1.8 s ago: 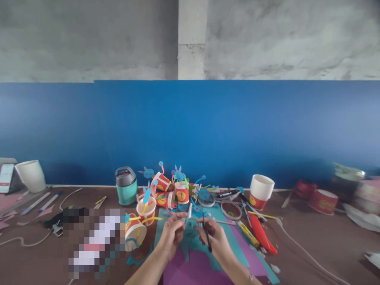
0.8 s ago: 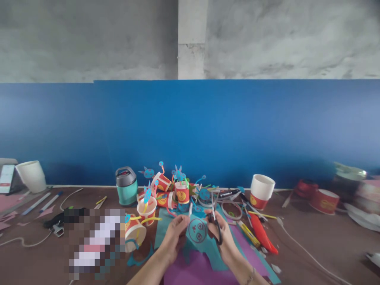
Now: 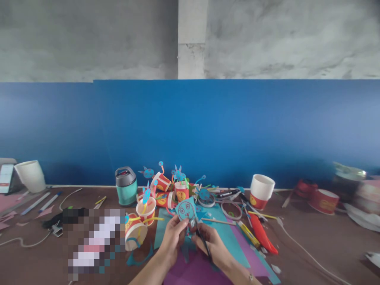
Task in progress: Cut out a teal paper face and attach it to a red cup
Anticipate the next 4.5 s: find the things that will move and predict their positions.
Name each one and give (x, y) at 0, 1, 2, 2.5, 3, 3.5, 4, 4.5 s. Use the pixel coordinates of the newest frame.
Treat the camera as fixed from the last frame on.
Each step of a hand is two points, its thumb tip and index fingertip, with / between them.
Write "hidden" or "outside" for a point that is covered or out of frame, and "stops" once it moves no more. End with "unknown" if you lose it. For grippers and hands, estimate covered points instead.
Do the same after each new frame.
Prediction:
left hand: (189, 218)/(190, 219) (193, 224)/(190, 231) (194, 225)/(194, 227) (193, 225)/(191, 229) (192, 221)/(189, 234) (190, 221)/(187, 232) (191, 218)/(186, 229) (191, 219)/(190, 228)

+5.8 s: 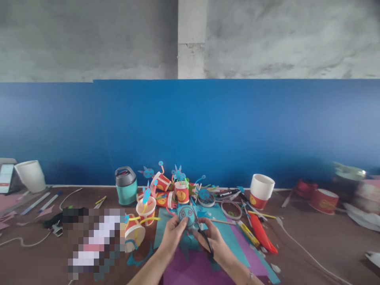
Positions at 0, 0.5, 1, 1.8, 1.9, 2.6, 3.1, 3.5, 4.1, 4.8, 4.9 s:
left hand: (188, 217)/(189, 223) (190, 218)/(191, 220) (191, 219)/(193, 220) (194, 221)/(192, 227) (194, 221)/(192, 227) (192, 220)/(186, 232) (193, 220)/(188, 231) (192, 219)/(191, 227) (192, 219)/(195, 222) stops

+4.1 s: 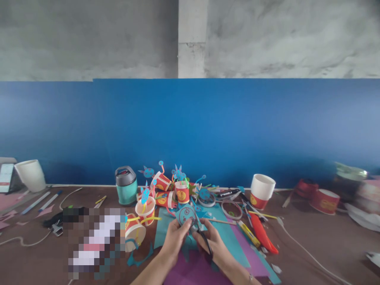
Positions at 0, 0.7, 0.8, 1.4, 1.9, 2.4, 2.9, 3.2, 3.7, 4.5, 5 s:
left hand: (192, 219)/(196, 222) (191, 218)/(195, 223) (191, 219)/(194, 222) (187, 215)/(188, 223) (193, 220)/(190, 228) (190, 219)/(188, 231) (191, 219)/(189, 230) (191, 219)/(189, 230) (191, 218)/(188, 232) (191, 219)/(186, 229) (191, 220)/(194, 226)

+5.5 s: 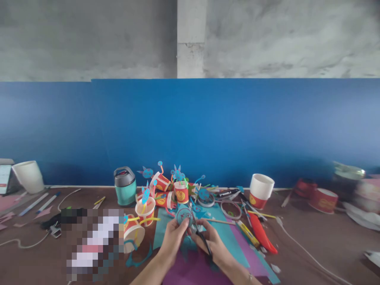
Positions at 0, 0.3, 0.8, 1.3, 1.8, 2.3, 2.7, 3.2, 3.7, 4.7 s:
left hand: (189, 217)/(190, 232) (189, 219)/(190, 232) (190, 218)/(189, 227) (190, 219)/(188, 229) (190, 218)/(191, 225) (190, 218)/(191, 224) (191, 218)/(190, 224) (191, 219)/(191, 226) (190, 219)/(191, 223) (190, 219)/(192, 224)

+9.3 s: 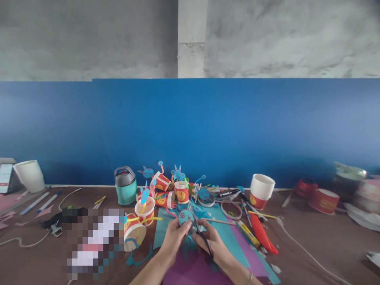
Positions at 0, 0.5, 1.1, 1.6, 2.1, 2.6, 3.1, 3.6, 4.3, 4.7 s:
teal paper face: (186, 218) (185, 217) (185, 218) (185, 218) (185, 218) (185, 217) (185, 217) (184, 217) (171, 227) (168, 221)
black-handled scissors: (200, 233) (199, 232) (199, 232) (199, 232) (200, 232) (200, 233) (199, 232) (200, 232) (208, 227) (207, 229)
left hand: (191, 220)/(191, 227) (189, 217)/(190, 225) (190, 218)/(191, 230) (189, 217)/(189, 231) (189, 219)/(189, 233) (190, 219)/(186, 232) (189, 219)/(185, 232) (188, 217)/(187, 222) (167, 233)/(170, 231) (167, 229)/(168, 217)
right hand: (191, 233)/(194, 228) (191, 234)/(194, 228) (191, 235)/(194, 228) (192, 234)/(194, 228) (191, 234)/(193, 228) (191, 233)/(194, 228) (190, 234)/(193, 229) (191, 233)/(193, 229) (200, 223)/(202, 222) (200, 223)/(201, 223)

